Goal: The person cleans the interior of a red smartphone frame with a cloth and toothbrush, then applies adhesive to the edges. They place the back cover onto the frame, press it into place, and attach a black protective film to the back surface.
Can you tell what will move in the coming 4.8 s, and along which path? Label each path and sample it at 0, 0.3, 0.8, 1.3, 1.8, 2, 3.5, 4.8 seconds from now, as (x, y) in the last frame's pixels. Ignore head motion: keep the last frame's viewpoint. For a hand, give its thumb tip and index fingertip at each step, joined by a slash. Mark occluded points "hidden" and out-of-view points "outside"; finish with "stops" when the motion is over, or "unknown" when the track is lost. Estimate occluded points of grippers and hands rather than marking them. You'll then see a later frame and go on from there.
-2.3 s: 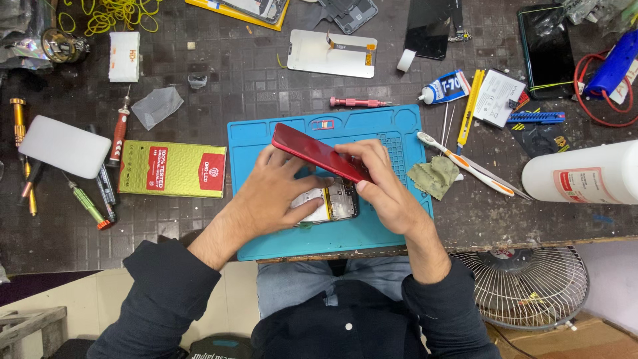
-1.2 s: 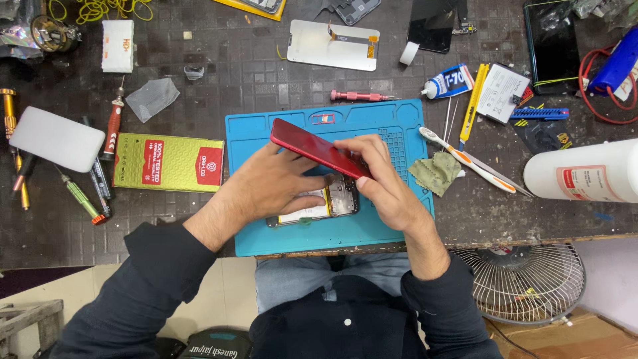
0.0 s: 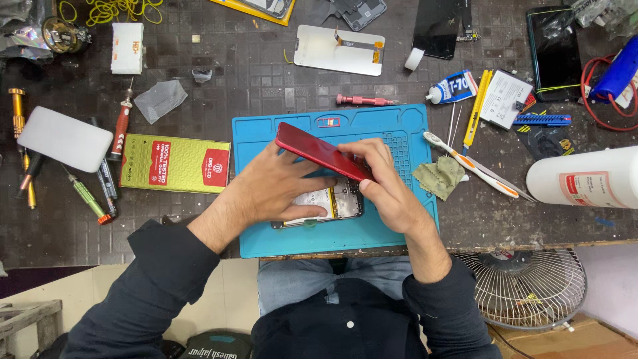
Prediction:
red phone back cover: (323, 152) (321, 158) (319, 172) (321, 175) (317, 180) stops
blue and white glue tube: (453, 88) (453, 88) (453, 88) (453, 88) (453, 88) (453, 88) (422, 123) (341, 216)
left hand: (323, 213)/(333, 181) (323, 206)/(334, 178) (299, 227)/(300, 221) (284, 222)/(285, 219) (309, 232)/(303, 207) (307, 227)/(305, 210) (267, 218)/(253, 193) (312, 229)/(305, 220)
right hand: (365, 191)/(343, 149) (361, 191)/(343, 149) (353, 196)/(342, 152) (353, 196)/(341, 156) (439, 124)/(454, 87) (437, 129)/(454, 91) (418, 129)/(429, 119) (351, 215)/(335, 204)

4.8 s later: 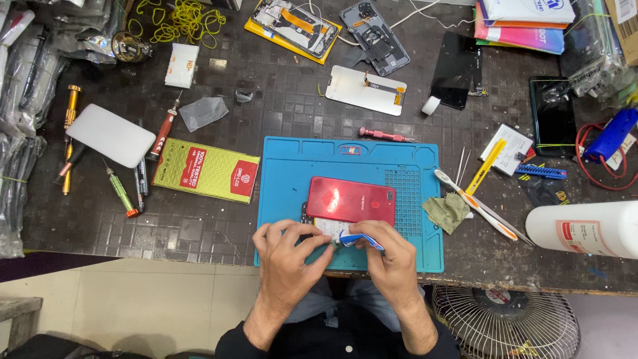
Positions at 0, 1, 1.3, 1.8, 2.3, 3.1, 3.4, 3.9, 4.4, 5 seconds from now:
blue and white glue tube: (359, 239) (360, 242) (362, 244) (368, 239) (394, 243) (381, 233) (369, 225) (362, 227) (356, 230) (364, 229)
right hand: (368, 240)/(355, 228) (370, 239)/(355, 225) (372, 242)/(359, 229) (377, 239)/(366, 224) (405, 230)/(391, 229) (388, 222)/(370, 215) (374, 222)/(359, 214) (364, 221)/(352, 216) (358, 223)/(346, 215) (367, 223)/(355, 216)

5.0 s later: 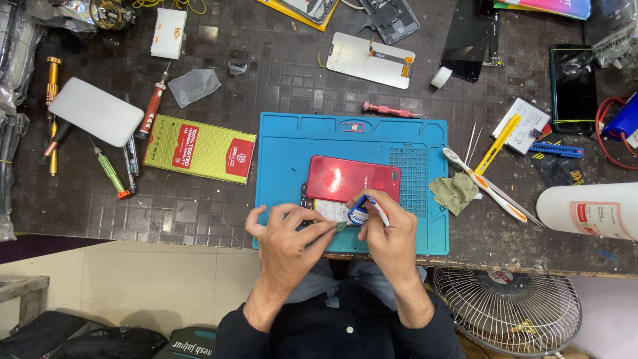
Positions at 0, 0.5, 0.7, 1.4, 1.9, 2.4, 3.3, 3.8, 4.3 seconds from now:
blue and white glue tube: (365, 209) (362, 210) (361, 209) (354, 207) (354, 207) (356, 205) (356, 208) (356, 207) (412, 218)
left hand: (333, 230)/(333, 226) (333, 229)/(333, 226) (332, 230)/(332, 225) (333, 230)/(331, 225) (333, 230)/(330, 225) (332, 230)/(331, 225) (331, 230)/(329, 225) (331, 230)/(329, 225) (344, 242)/(336, 238)
right hand: (369, 203)/(356, 196) (366, 203)/(354, 195) (365, 204)/(353, 194) (362, 206)/(351, 191) (363, 207)/(354, 189) (365, 204)/(357, 187) (364, 206)/(355, 188) (364, 206)/(357, 188) (417, 210)/(408, 201)

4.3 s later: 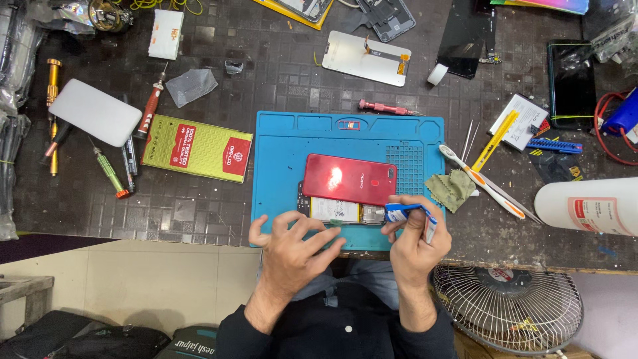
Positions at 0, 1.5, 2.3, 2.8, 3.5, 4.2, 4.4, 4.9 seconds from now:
red phone back cover: (349, 179) (359, 182) (355, 199) (353, 203) (358, 206) (358, 212) (361, 199) (374, 185)
blue and white glue tube: (409, 215) (517, 247) (477, 214) (478, 214) (478, 215) (472, 152) (461, 99) (457, 108)
left hand: (341, 240)/(333, 236) (347, 214)/(345, 165) (348, 224)/(351, 168) (341, 230)/(349, 177) (334, 228)/(337, 181) (344, 240)/(344, 192) (370, 234)/(358, 188) (379, 193)/(371, 166)
right hand: (414, 207)/(405, 198) (519, 223)/(506, 213) (477, 203)/(474, 198) (477, 204)/(476, 197) (476, 205)/(476, 198) (464, 149)/(476, 149) (463, 115)/(504, 108) (367, 229)/(406, 187)

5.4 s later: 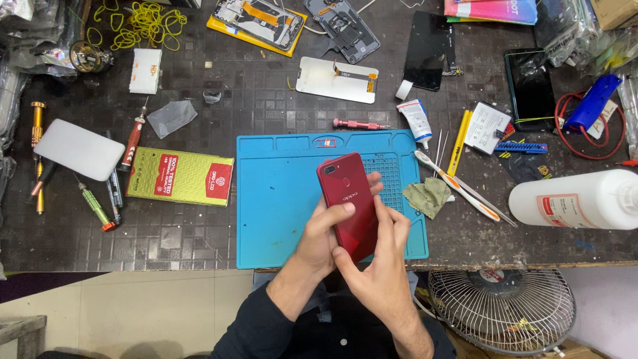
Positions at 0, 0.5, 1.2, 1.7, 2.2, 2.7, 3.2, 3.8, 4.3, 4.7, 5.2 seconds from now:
red phone back cover: (352, 205) (349, 207) (351, 206) (349, 214) (358, 234) (356, 232) (328, 204) (328, 217) (331, 230) (330, 247) (331, 245)
left hand: (343, 204)/(360, 170) (310, 183)/(358, 169) (322, 185)/(362, 177) (326, 189)/(360, 176) (347, 225)/(362, 215) (330, 206)/(358, 195) (285, 192)/(312, 162) (287, 200)/(315, 181) (296, 208)/(304, 196) (292, 228)/(288, 215) (307, 233)/(300, 213)
right hand: (338, 252)/(379, 199) (343, 251)/(382, 199) (338, 256)/(379, 202) (343, 248)/(384, 200) (362, 207)/(365, 203) (373, 202)/(374, 186) (339, 256)/(346, 225) (355, 252)/(358, 241) (368, 256)/(364, 250) (345, 256)/(353, 248) (345, 264)/(353, 245)

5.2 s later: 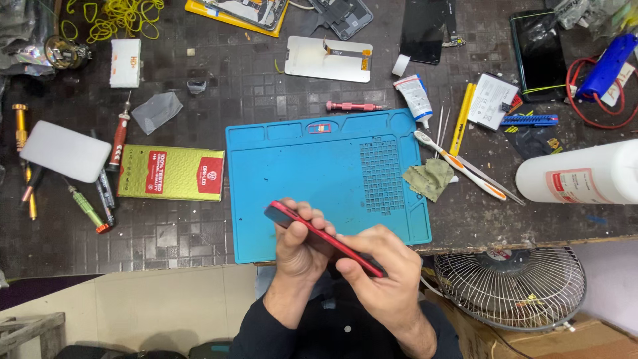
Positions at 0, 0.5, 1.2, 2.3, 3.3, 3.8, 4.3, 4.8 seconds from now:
red phone back cover: (324, 237) (322, 223) (360, 168) (336, 155) (340, 165) (339, 172) (335, 166) (337, 193)
smartphone frame with black screen: hidden hidden (338, 181) (338, 197) (340, 209) (338, 211) (339, 205) (339, 221)
left hand: (299, 226)/(292, 204) (301, 206)/(301, 182) (317, 178)/(313, 141) (309, 165)/(343, 153) (322, 176)/(332, 159) (331, 175)/(335, 162) (319, 196)/(327, 180) (343, 218)/(336, 209)
right hand: (338, 258)/(345, 236) (370, 241)/(360, 225) (356, 209)/(354, 188) (359, 161)/(359, 151) (363, 183)/(361, 178) (364, 186)/(363, 183) (361, 179)/(361, 175) (359, 196)/(356, 177)

